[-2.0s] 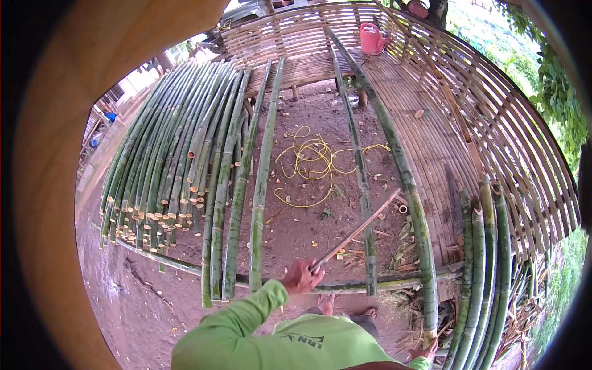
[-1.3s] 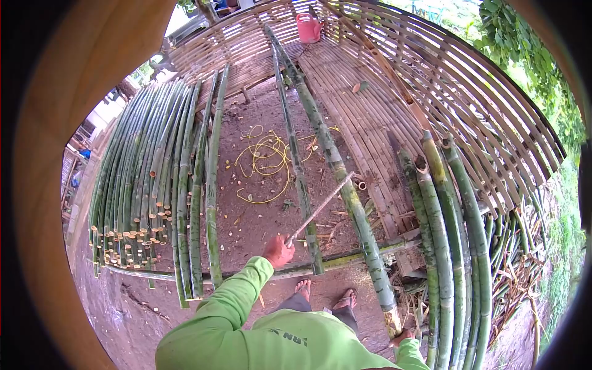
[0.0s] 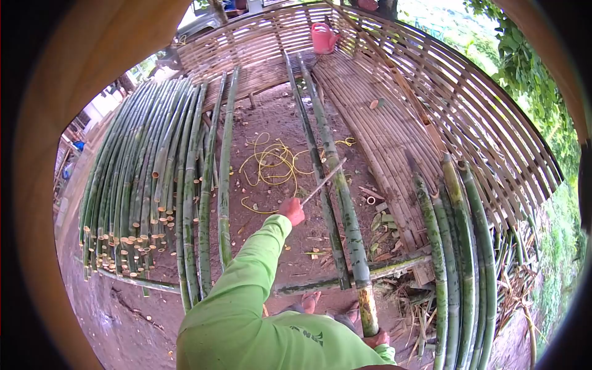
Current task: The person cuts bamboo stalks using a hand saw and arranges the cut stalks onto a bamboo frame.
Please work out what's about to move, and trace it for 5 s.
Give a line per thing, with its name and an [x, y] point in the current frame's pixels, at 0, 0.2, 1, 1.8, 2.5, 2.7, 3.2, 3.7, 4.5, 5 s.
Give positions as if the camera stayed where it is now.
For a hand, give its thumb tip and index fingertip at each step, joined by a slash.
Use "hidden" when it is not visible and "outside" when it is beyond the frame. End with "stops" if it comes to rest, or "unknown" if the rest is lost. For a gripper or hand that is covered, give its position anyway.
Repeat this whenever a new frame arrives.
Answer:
hand saw with orange blade: [322, 183] [318, 180] [319, 194] [359, 285] [353, 299] [353, 309] [375, 306] [372, 307] [349, 318] [355, 317]
mottled bamboo stalk with yellow scarred end: [339, 180] [340, 181] [336, 197] [340, 202] [351, 215] [349, 220] [358, 229] [361, 229] stops
left hand: [300, 209]/[298, 209] [296, 207]/[294, 207] [290, 221]/[286, 223] [311, 299]/[306, 298] [309, 315]/[305, 314] [309, 324]/[305, 323] [337, 318]/[334, 317] [331, 322]/[330, 321] [312, 335]/[311, 333] [318, 337]/[316, 335]
right hand: [363, 340]/[376, 331] [362, 338]/[378, 327] [361, 312]/[374, 305] [363, 316]/[373, 309] [366, 326]/[375, 318] [360, 326]/[369, 319] [362, 317]/[366, 314] stops

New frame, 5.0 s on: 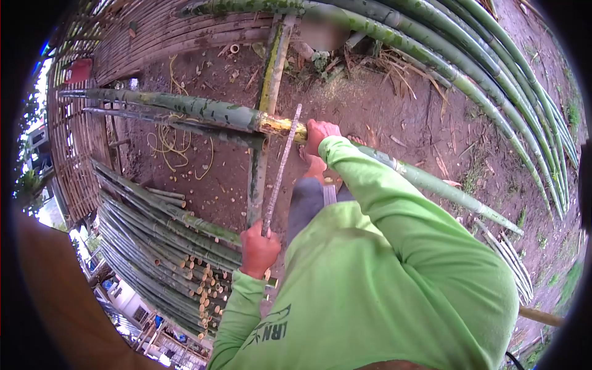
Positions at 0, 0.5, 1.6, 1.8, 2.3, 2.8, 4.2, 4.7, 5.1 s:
hand saw with orange blade: [281, 168] [284, 162] [296, 122] [284, 180] [293, 128] [279, 197] [300, 120] [283, 186] [301, 127]
smooth green bamboo stalk: [412, 174] [412, 175] [433, 201] [412, 210] [402, 195] [403, 206] [396, 188] [439, 234] [429, 224]
left hand: [271, 232]/[268, 232] [273, 230]/[269, 230] [284, 179]/[283, 179] [271, 229]/[269, 229] [285, 175]/[283, 175] [271, 250]/[269, 249] [288, 172]/[286, 172] [273, 236]/[271, 233] [286, 181]/[282, 180]

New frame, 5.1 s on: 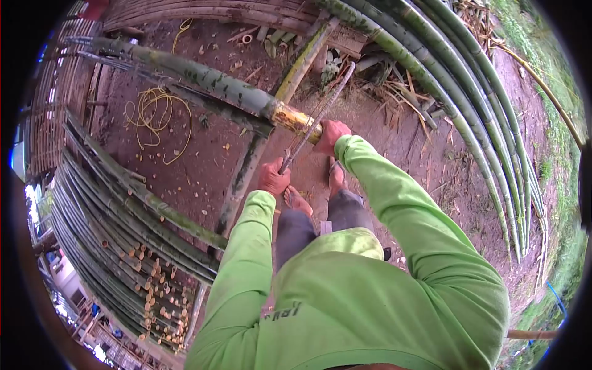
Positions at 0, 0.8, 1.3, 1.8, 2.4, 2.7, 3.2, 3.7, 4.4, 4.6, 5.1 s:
hand saw with orange blade: [318, 117] [296, 156] [309, 126] [299, 136] [263, 260] [229, 262] [178, 262] [170, 244] [154, 271] [143, 278] [189, 239]
mottled bamboo stalk with yellow scarred end: [205, 78] [200, 96] [197, 96] [192, 93] [192, 93] [163, 84] [154, 122] [157, 129] [130, 197] [122, 242] [122, 242]
smooth green bamboo stalk: [441, 223] [423, 202] [428, 205] [317, 137] [204, 67] [287, 134] [287, 134] [287, 134] [287, 134] [287, 134] [390, 113]
left hand: [287, 170]/[283, 168] [280, 204]/[280, 195] [287, 181]/[284, 177] [286, 183]/[284, 181] [267, 309]/[264, 313] [253, 307]/[252, 314] [207, 304]/[208, 309] [196, 293]/[196, 300] [205, 324]/[206, 334] [199, 329]/[201, 342] [228, 289]/[229, 294]
right hand: [320, 147]/[322, 133] [313, 148]/[322, 136] [317, 149]/[322, 139] [321, 144]/[326, 133] [243, 102]/[239, 70] [276, 147]/[274, 114] [297, 219]/[303, 196] [301, 201]/[305, 180] [227, 260]/[221, 242] [215, 283]/[203, 274] [399, 120]/[416, 89]

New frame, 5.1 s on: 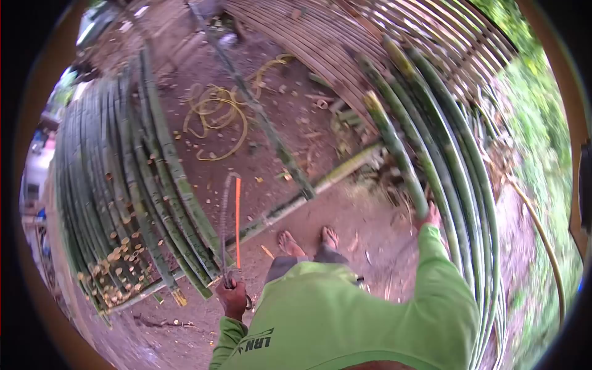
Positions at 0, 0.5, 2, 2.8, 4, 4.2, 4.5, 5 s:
hand saw with orange blade: [230, 227] [270, 209] [231, 184] [235, 183] [265, 183] [267, 195] [284, 174] [278, 185]
smooth green bamboo stalk: [421, 205] [406, 196] [259, 66] [239, 43] [322, 111] [329, 128] [331, 134] [308, 136]
left hand: [238, 283]/[237, 288] [262, 250]/[259, 249] [240, 226]/[238, 233] [244, 227]/[242, 234] [265, 238]/[259, 243] [270, 241]/[264, 244] [278, 215]/[273, 215] [266, 225]/[261, 224]
right hand: [413, 218]/[432, 201] [404, 222]/[418, 205] [350, 179]/[356, 156] [254, 55]/[266, 36] [365, 213]/[377, 186] [375, 237]/[385, 221] stops

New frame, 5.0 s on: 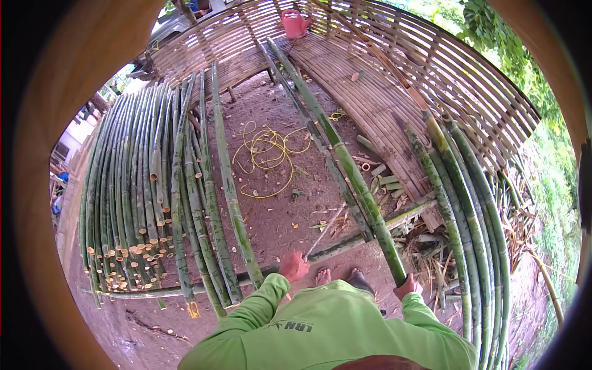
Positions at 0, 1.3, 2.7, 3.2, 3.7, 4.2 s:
hand saw with orange blade: [326, 231] [341, 219] [377, 240] [394, 246] [399, 247] [394, 247]
smooth green bamboo stalk: [364, 194] [366, 209] [364, 203] [365, 212] [363, 206] [363, 203]
left hand: [307, 264]/[302, 262] [304, 249]/[297, 251] [340, 260]/[337, 259] [366, 267]/[364, 267] [368, 270]/[366, 268] [370, 265]/[366, 265]
right hand: [398, 289]/[409, 278] [396, 288]/[406, 278] [384, 256]/[391, 253] [387, 267]/[391, 265] stops

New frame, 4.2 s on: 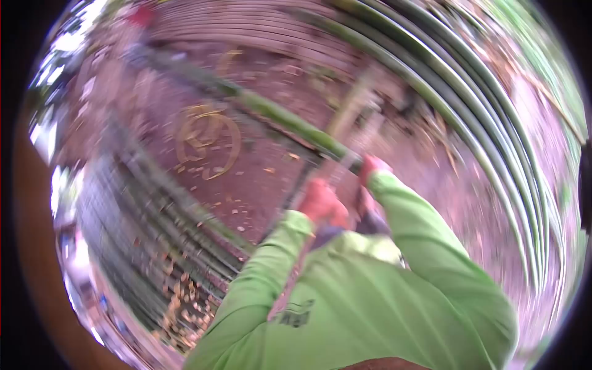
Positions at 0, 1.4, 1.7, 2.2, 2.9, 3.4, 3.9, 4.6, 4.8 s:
hand saw with orange blade: [352, 155] [351, 155] [339, 173] [352, 151] [328, 186] [351, 156] [354, 156] [322, 204] [328, 189]
smooth green bamboo stalk: [291, 123] [307, 132] [303, 131] [303, 129] [304, 129] [298, 132] [292, 138] [292, 142] [296, 142]
left hand: [335, 193]/[331, 195] [325, 198]/[323, 198] [314, 221]/[311, 221] [330, 186]/[328, 185] [300, 230]/[296, 231] [326, 198]/[322, 199] [341, 188]/[335, 185] [294, 252]/[290, 253] [307, 230]/[304, 230]
right hand: [364, 174]/[365, 166] [364, 177]/[366, 171] [364, 176]/[366, 170] [364, 174]/[366, 168] [363, 176]/[366, 171] [361, 179]/[365, 170] [355, 186]/[359, 177] [353, 188]/[354, 184] [352, 188]/[356, 181]

